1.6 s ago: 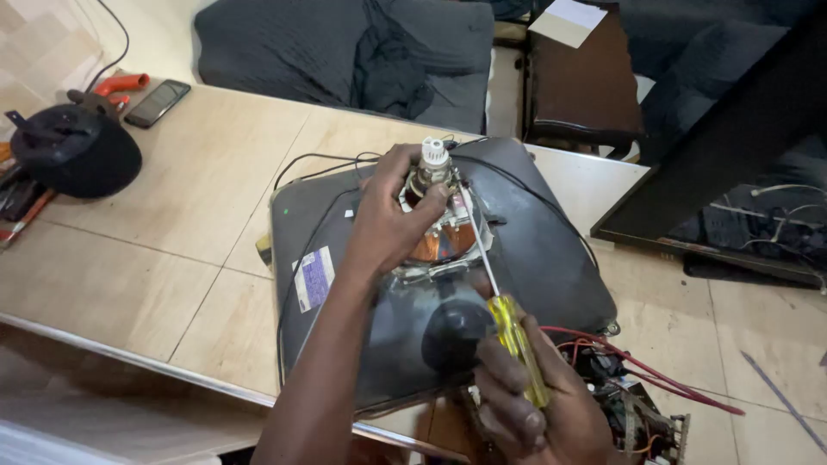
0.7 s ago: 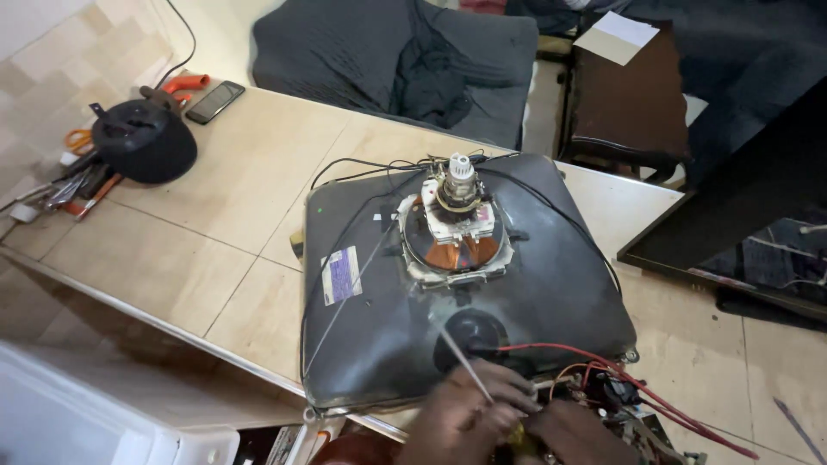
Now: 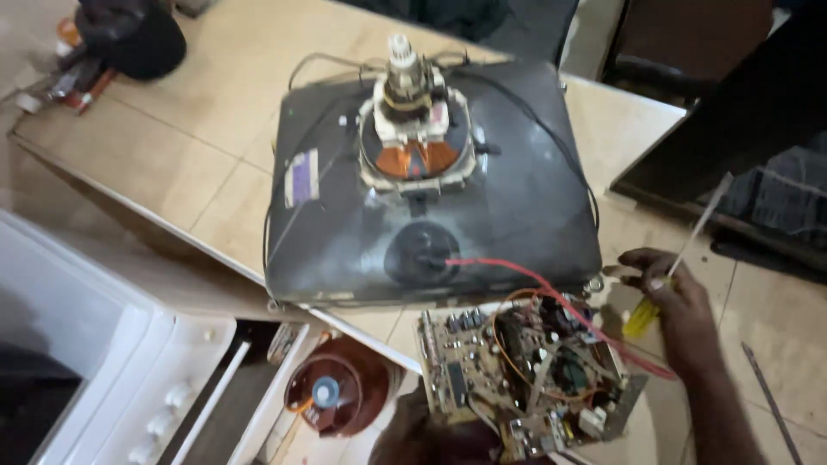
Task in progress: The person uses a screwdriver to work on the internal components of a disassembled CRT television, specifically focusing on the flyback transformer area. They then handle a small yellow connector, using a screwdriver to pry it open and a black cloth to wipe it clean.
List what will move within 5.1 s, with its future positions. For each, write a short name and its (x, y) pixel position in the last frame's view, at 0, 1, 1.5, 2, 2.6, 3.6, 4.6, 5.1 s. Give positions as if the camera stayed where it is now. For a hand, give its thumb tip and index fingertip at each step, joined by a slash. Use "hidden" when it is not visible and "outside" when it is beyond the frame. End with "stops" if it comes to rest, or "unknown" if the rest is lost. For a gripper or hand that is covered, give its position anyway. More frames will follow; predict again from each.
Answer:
yellow-handled screwdriver: (672, 269) (541, 31) (544, 52) (567, 82) (580, 112) (566, 158) (562, 202) (554, 209)
grey CRT picture tube: (429, 187) (438, 182) (447, 183) (441, 181) (446, 181) (419, 183) (431, 169) (426, 174)
TV circuit board with red wire: (523, 375) (512, 383) (484, 386) (440, 384) (293, 341) (225, 213) (239, 187) (251, 195)
left hand: (440, 422)/(444, 401) (463, 439)/(468, 391) (409, 417)/(427, 380) (345, 422)/(381, 394) (219, 345)/(233, 320) (168, 189)/(178, 182) (139, 137)/(162, 151) (104, 116)/(164, 124)
right hand: (653, 288)/(642, 281) (533, 41)/(526, 42) (540, 67)/(539, 67) (562, 102)/(577, 104) (572, 126)/(565, 110) (557, 176)/(554, 149) (551, 214)/(558, 190) (542, 224)/(551, 193)

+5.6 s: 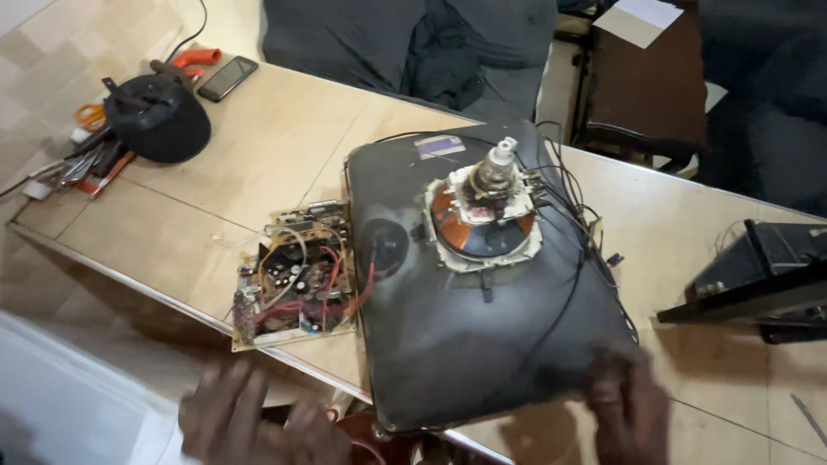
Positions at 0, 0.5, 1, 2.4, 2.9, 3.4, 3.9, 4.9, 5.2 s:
yellow-handled screwdriver: (623, 387) (537, 437) (549, 439) (577, 424) (531, 378) (412, 288) (409, 233) (407, 211) (407, 214)
left hand: (312, 399)/(257, 381) (548, 433)/(548, 410) (530, 459)/(525, 443) outside/(592, 397) (533, 402)/(518, 382) (408, 311)/(400, 270) (388, 262)/(394, 226) (380, 240)/(404, 203) (376, 240)/(402, 206)
right hand: (604, 386)/(595, 350) (553, 455)/(531, 416) (608, 412)/(597, 399) (661, 348)/(645, 350) (650, 349)/(637, 322) (584, 372)/(571, 363) (585, 371)/(572, 368) (536, 194)/(526, 151) (537, 197)/(527, 152)

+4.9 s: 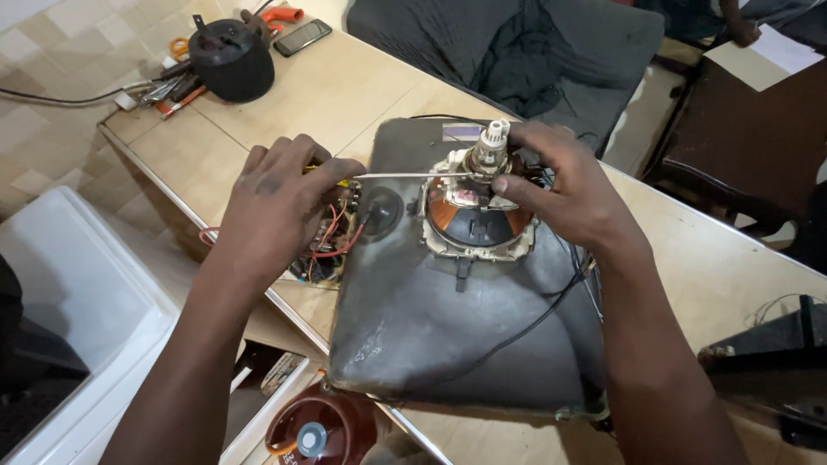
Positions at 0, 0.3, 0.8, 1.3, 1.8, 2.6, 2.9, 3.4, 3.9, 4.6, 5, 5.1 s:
yellow-handled screwdriver: (362, 176) (363, 179) (364, 183) (362, 186) (359, 181) (368, 184) (366, 191) (366, 200) (376, 188) (367, 197) (367, 195) (365, 190)
left hand: (330, 197)/(359, 167) (328, 197)/(358, 169) (343, 194)/(351, 175) (348, 194)/(341, 165) (341, 193)/(338, 173) (341, 190)/(349, 177) (337, 205)/(340, 184) (347, 218)/(350, 187) (354, 188)/(351, 186) (350, 208)/(346, 188) (350, 210)/(353, 183) (347, 199)/(358, 178)
right hand: (498, 187)/(502, 142) (495, 189)/(500, 143) (496, 191)/(497, 144) (494, 192)/(496, 145) (480, 205)/(493, 156) (498, 189)/(494, 159) (488, 191)/(495, 145) (485, 192)/(491, 145) (492, 194)/(497, 147) (490, 199)/(496, 152) stops

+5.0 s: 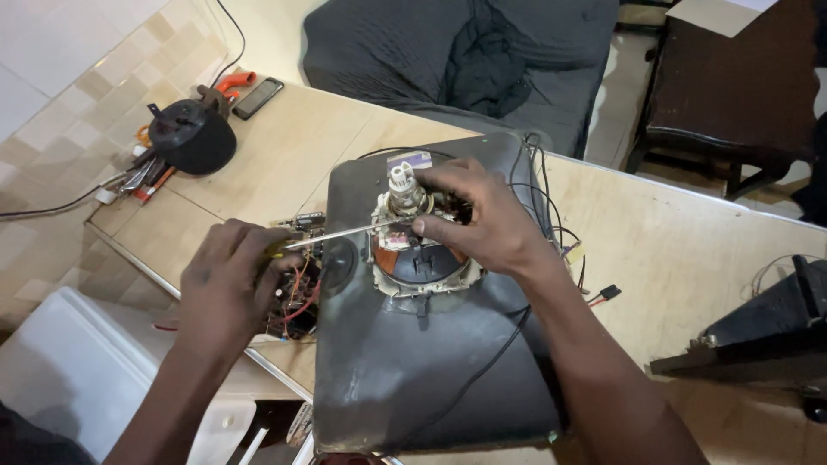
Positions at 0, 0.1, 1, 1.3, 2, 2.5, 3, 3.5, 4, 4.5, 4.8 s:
yellow-handled screwdriver: (304, 243) (300, 239) (305, 246) (297, 253) (295, 254) (294, 251) (303, 262) (305, 260) (309, 269) (298, 261) (295, 258)
left hand: (290, 261)/(286, 235) (284, 252)/(290, 230) (271, 268)/(268, 242) (294, 273)/(272, 231) (275, 270)/(274, 246) (278, 264)/(270, 244) (278, 273)/(295, 264) (283, 260)/(305, 279) (301, 278)/(295, 265) (283, 272)/(286, 269) (267, 269)/(278, 268)
right hand: (411, 226)/(408, 178) (411, 229)/(407, 179) (413, 230)/(413, 175) (412, 234)/(408, 183) (408, 229)/(395, 180) (407, 230)/(393, 187) (404, 229)/(390, 184) (410, 234)/(395, 189) stops

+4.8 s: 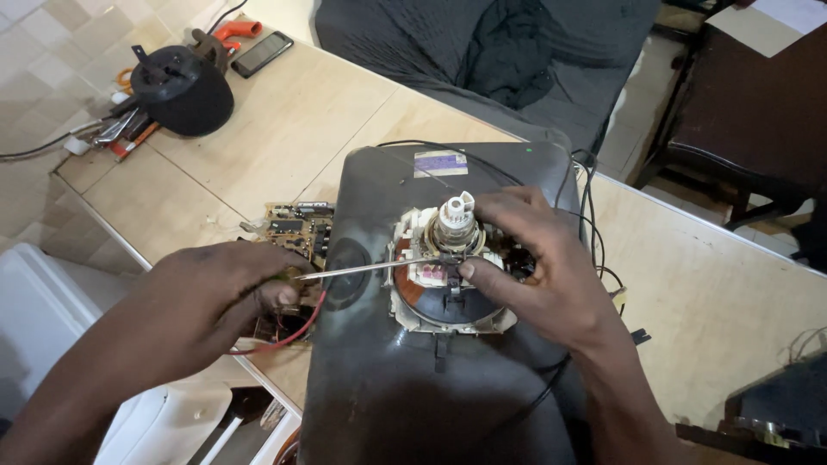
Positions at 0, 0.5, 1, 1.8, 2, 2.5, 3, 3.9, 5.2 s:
yellow-handled screwdriver: (318, 275) (324, 286) (330, 288) (318, 267) (320, 267) (317, 268) (320, 267) (321, 269) (313, 292)
left hand: (284, 290)/(294, 282) (296, 309)/(307, 275) (307, 288)/(300, 314) (282, 266)/(294, 275) (283, 264)/(290, 284) (281, 266)/(292, 271) (282, 271)/(290, 278) (283, 270)/(297, 270) (315, 312)/(272, 297)
right hand: (466, 275)/(458, 210) (470, 275)/(460, 211) (469, 272)/(462, 209) (467, 280)/(463, 217) (465, 280)/(460, 222) (472, 283)/(465, 221) (466, 277)/(472, 211) (475, 279)/(468, 223) (477, 279)/(472, 221)

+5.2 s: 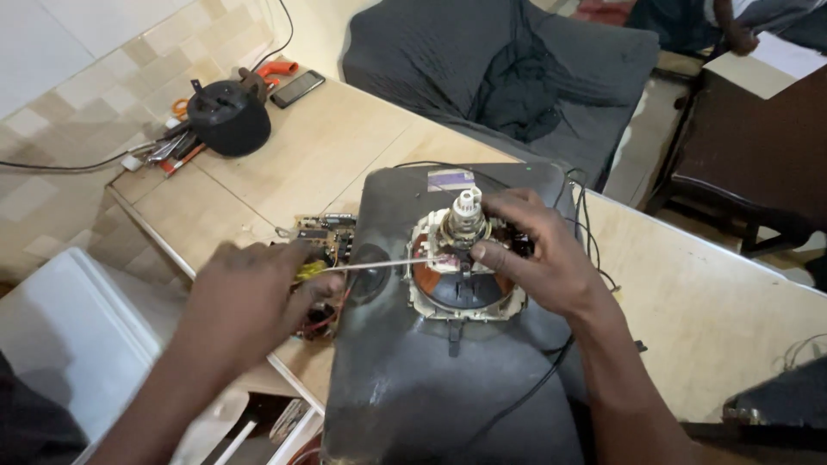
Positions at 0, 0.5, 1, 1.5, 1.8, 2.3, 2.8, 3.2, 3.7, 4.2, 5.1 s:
yellow-handled screwdriver: (336, 269) (340, 257) (335, 252) (338, 257) (337, 260) (344, 267) (345, 274) (304, 438) (310, 463) (309, 449) outside
grey CRT picture tube: (463, 316) (463, 316) (463, 316) (463, 316) (463, 316) (463, 316) (463, 316) (463, 316) (460, 313) (450, 314) (496, 310)
left hand: (338, 282)/(301, 274) (310, 260)/(305, 273) (300, 257)/(310, 250) (305, 261)/(310, 269) (305, 271)/(311, 250) (328, 281)/(320, 250) (339, 292)/(326, 256) (314, 431)/(320, 400) (330, 458)/(321, 412) (332, 444)/(318, 403) outside
right hand: (473, 252)/(470, 210) (471, 253)/(467, 210) (468, 257)/(463, 212) (470, 260)/(466, 211) (472, 258)/(469, 207) (471, 253)/(467, 212) (471, 252)/(471, 205) (572, 348)/(596, 284) (592, 377)/(609, 338) (580, 410)/(595, 364) outside

